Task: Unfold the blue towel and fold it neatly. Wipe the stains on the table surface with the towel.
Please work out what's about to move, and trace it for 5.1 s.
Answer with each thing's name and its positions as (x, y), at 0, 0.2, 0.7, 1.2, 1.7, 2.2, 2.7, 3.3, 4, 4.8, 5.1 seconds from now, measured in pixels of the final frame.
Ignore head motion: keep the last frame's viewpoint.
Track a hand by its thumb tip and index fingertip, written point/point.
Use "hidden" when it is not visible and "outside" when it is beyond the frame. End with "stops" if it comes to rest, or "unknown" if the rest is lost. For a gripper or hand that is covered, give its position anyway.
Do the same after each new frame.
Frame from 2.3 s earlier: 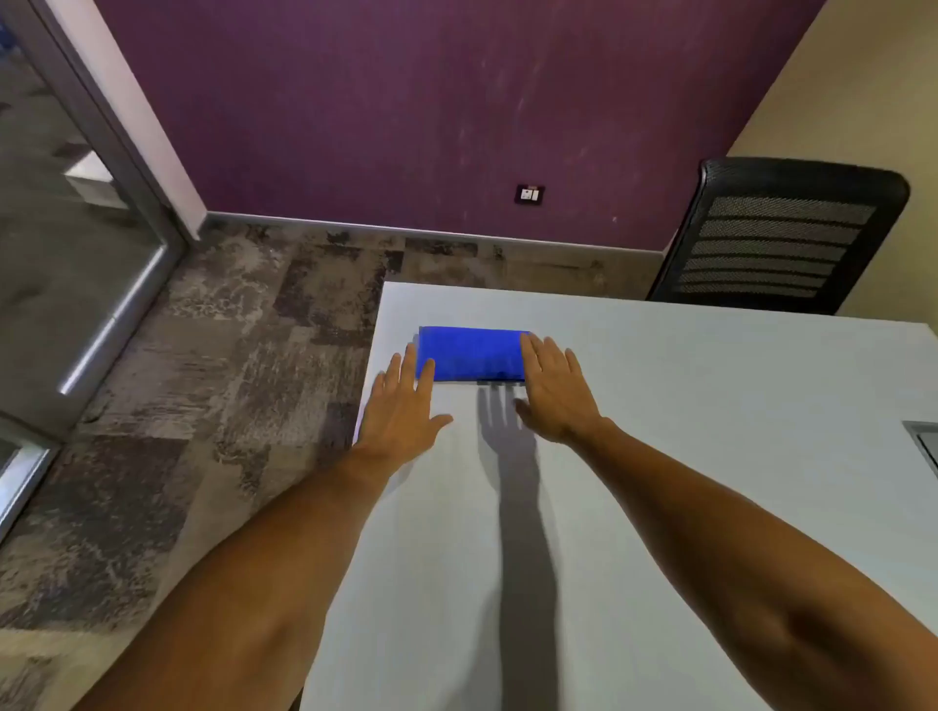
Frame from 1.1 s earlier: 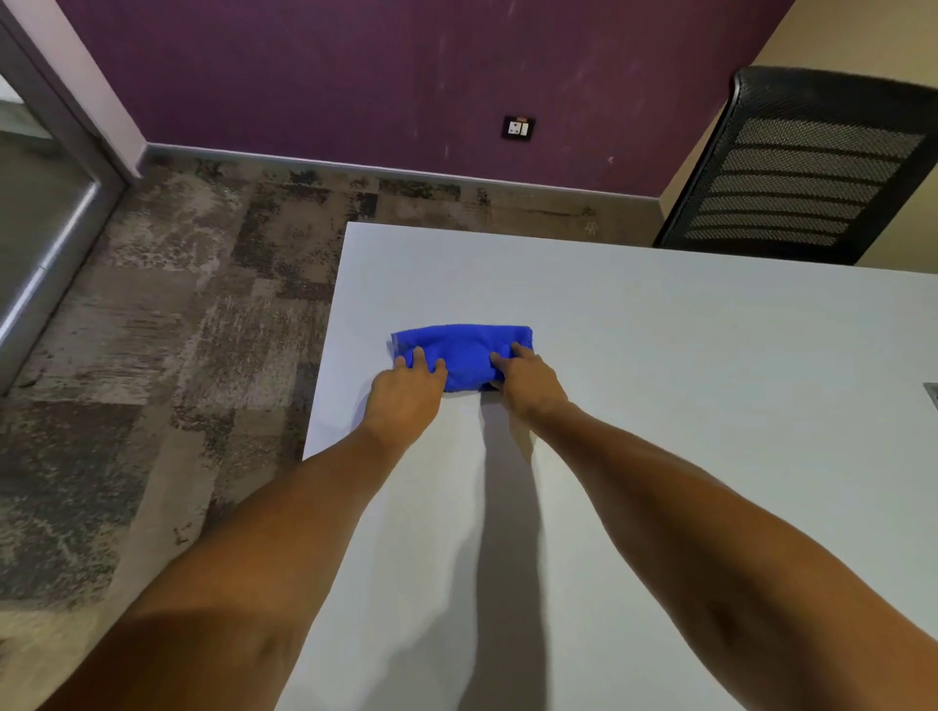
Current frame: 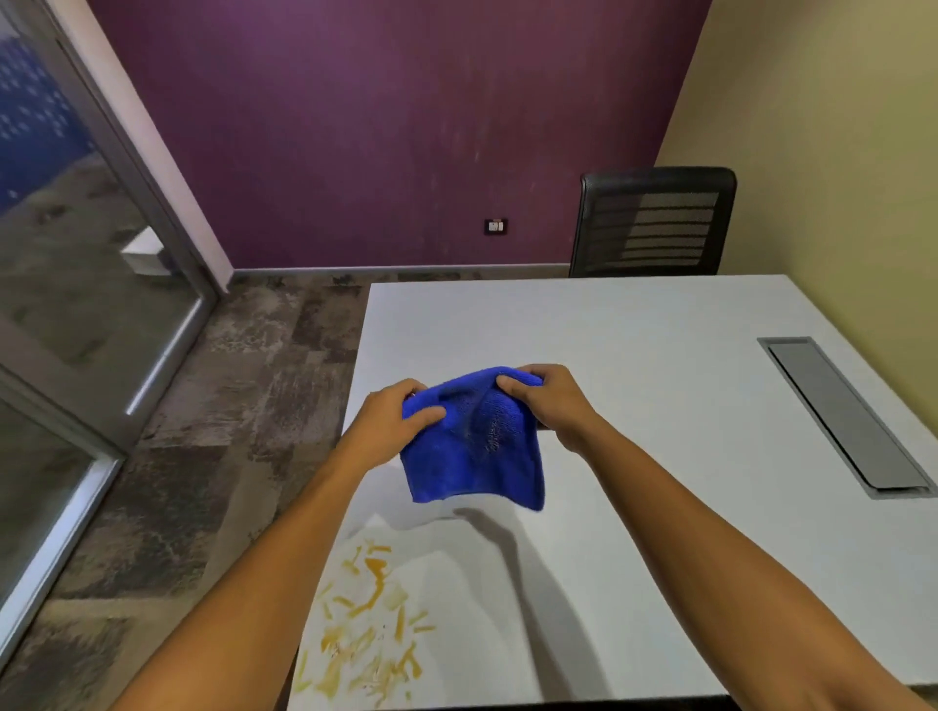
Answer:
blue towel: (473, 437) (499, 460) (461, 597) (400, 707) outside outside (406, 702) (408, 664) (477, 645) (456, 621) (438, 619)
left hand: (439, 414)/(433, 408) (425, 457)/(425, 454) (357, 549)/(376, 542) (326, 651)/(343, 669) outside outside (387, 689)/(382, 651) (393, 651)/(383, 611) (463, 634)/(457, 606) (502, 653)/(487, 596) (477, 628)/(460, 575)
right hand: (502, 378)/(503, 389) (526, 397)/(524, 398) (485, 508)/(497, 512) (402, 614)/(419, 610) outside outside (503, 622)/(503, 591) (481, 621)/(498, 569) (517, 612)/(518, 569) (528, 614)/(525, 568) (528, 616)/(526, 569)

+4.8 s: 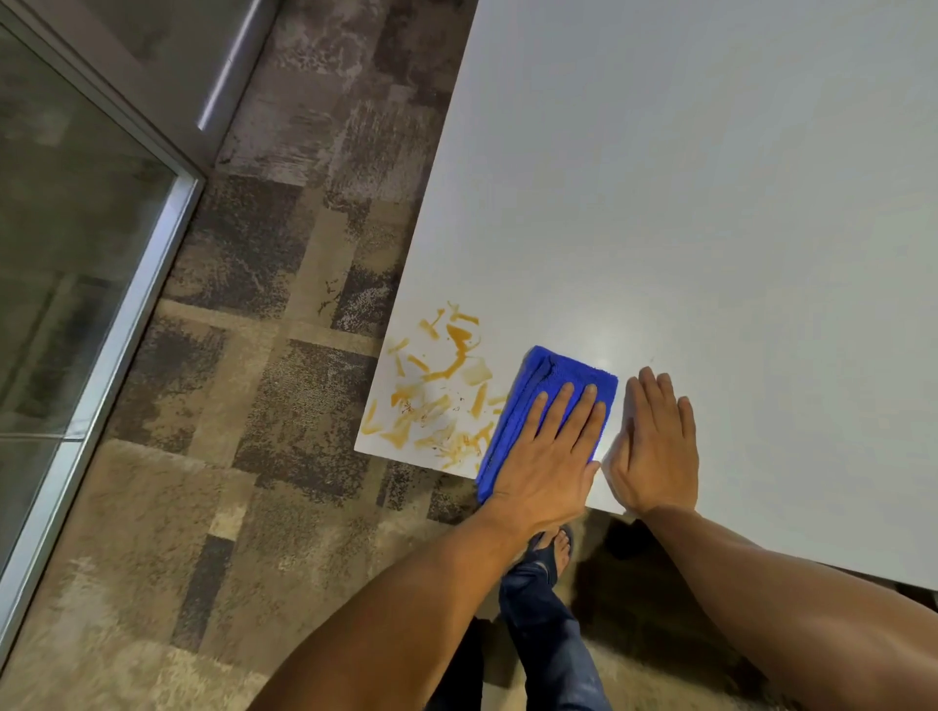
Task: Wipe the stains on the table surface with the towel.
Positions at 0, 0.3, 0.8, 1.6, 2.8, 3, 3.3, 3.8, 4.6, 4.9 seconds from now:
blue towel: (545, 418) (525, 411) (435, 328) (385, 423) (462, 485) (404, 395) (419, 316) (462, 375) (331, 449) (341, 392)
left hand: (591, 461)/(588, 402) (568, 431)/(559, 373) (470, 330)/(440, 289) (407, 439)/(400, 391) (427, 452)/(447, 424) (359, 376)/(380, 350) (394, 315)/(410, 289) (488, 401)/(506, 363) (307, 476)/(359, 458) (321, 421)/(340, 371)

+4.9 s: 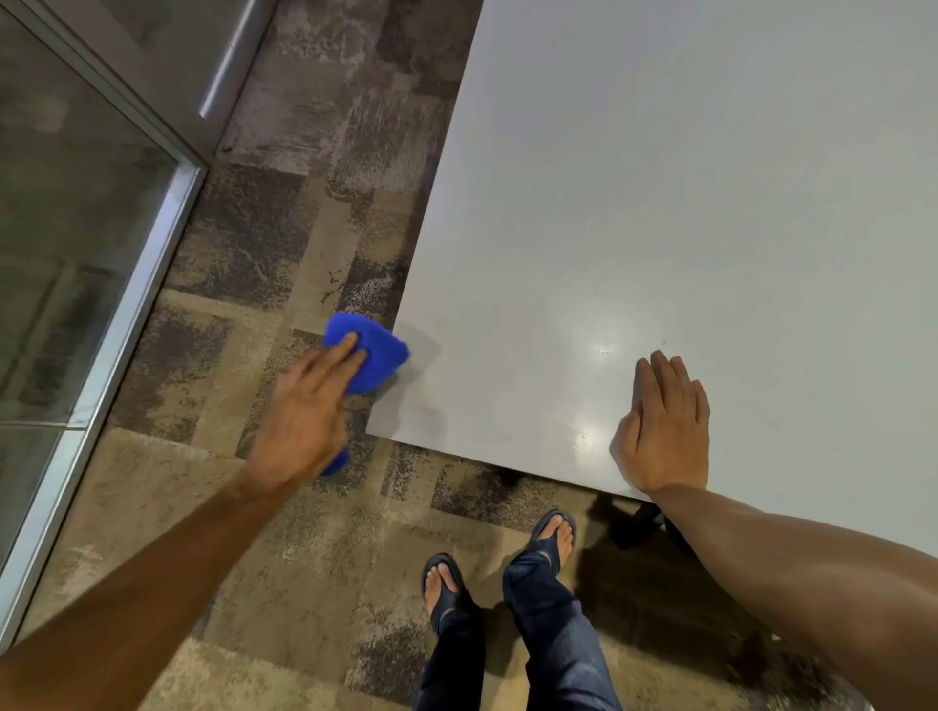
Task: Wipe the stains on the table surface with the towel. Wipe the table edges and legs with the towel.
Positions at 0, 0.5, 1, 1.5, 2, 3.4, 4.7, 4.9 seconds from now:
blue towel: (353, 374) (460, 410) (423, 345) (411, 323) (393, 440) (509, 462) (338, 404) (326, 438)
left hand: (333, 403)/(352, 353) (498, 433)/(501, 382) (458, 339)/(447, 301) (402, 302)/(391, 271) (346, 417)/(315, 390) (542, 468)/(480, 464) (313, 416)/(292, 411) (287, 466)/(278, 456)
right hand: (639, 414)/(647, 369) (640, 415)/(649, 370) (641, 414)/(651, 369) (638, 416)/(650, 368) (633, 419)/(645, 369) (611, 423)/(634, 381) (608, 429)/(616, 376) (606, 433)/(615, 378)

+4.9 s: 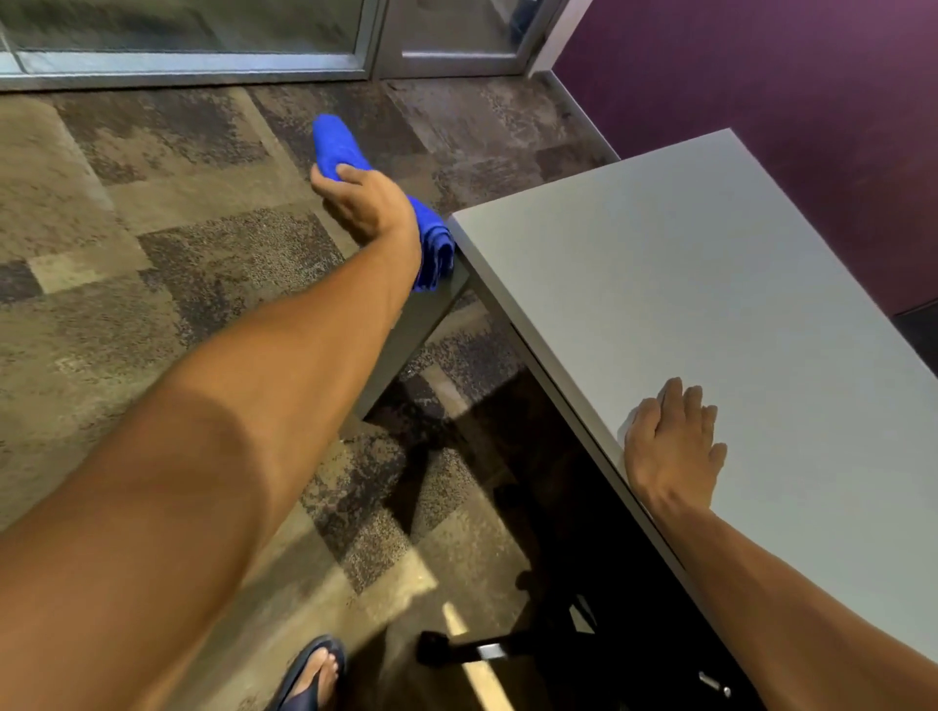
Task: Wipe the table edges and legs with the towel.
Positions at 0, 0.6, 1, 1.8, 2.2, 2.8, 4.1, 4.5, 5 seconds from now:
blue towel: (385, 205) (451, 361) (530, 411) (479, 270) (425, 247) (365, 269) outside outside outside
left hand: (338, 177)/(325, 173) (460, 376)/(398, 299) (536, 434)/(511, 353) (479, 222)/(443, 221) (365, 210)/(354, 229) (262, 192)/(356, 233) outside outside outside
right hand: (656, 405)/(674, 383) (656, 408)/(672, 388) (660, 406)/(676, 384) (658, 406)/(678, 382) (654, 406)/(677, 385) (644, 406)/(660, 393) (536, 296)/(604, 283) (532, 260)/(605, 242) (564, 239)/(624, 230)

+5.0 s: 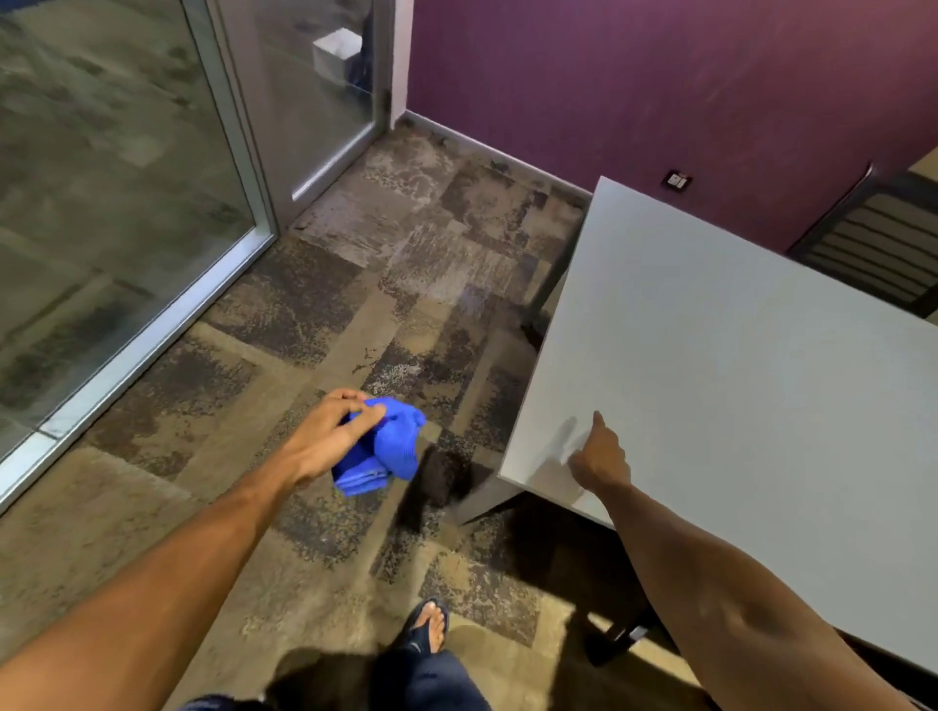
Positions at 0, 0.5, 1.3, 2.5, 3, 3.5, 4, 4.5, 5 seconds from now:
blue towel: (380, 444) (407, 361) (536, 363) (511, 452) (492, 485) (469, 364) (516, 353) (530, 429) (510, 463)
left hand: (372, 412)/(380, 432) (404, 359)/(396, 346) (521, 383)/(527, 344) (491, 473)/(505, 430) (463, 494)/(493, 463) (464, 375)/(466, 360) (525, 371)/(520, 361) (515, 433)/(522, 413) (500, 478)/(502, 469)
right hand: (572, 455)/(599, 415) (559, 457)/(591, 440) (571, 455)/(595, 441) (587, 441)/(601, 424) (580, 440)/(602, 425) stops

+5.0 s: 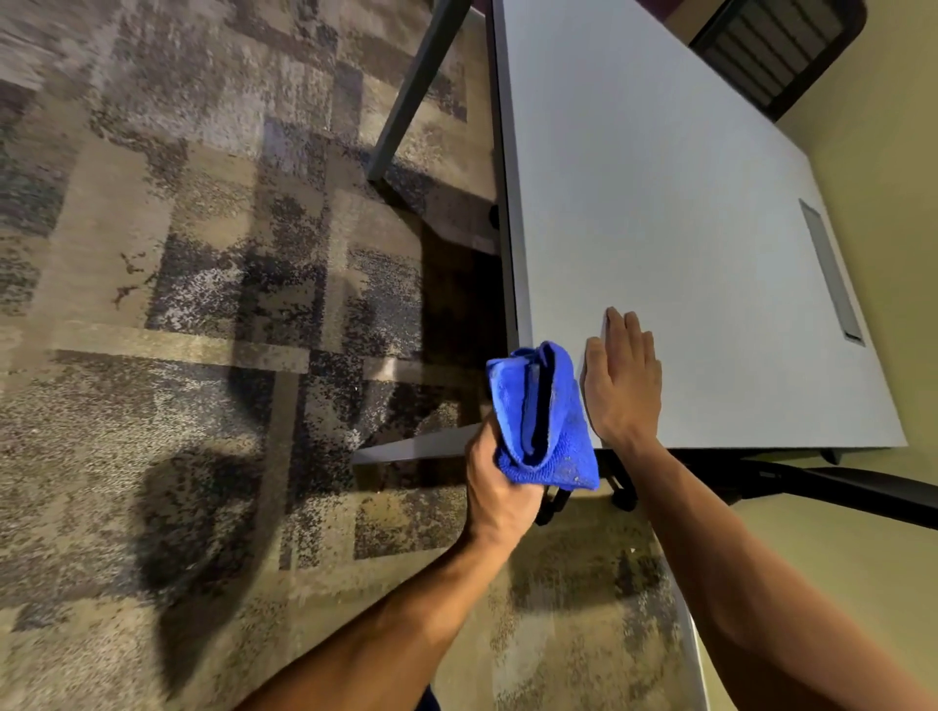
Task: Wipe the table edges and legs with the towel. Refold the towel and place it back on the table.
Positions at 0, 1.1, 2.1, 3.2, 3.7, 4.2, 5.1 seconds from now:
blue towel: (541, 419) (528, 469) (450, 411) outside outside outside outside
left hand: (531, 447)/(531, 433) (530, 467)/(536, 452) (463, 438)/(436, 389) outside/(905, 203) outside outside outside
right hand: (602, 344)/(615, 314) (599, 346)/(613, 317) (589, 347)/(606, 315) outside outside outside outside

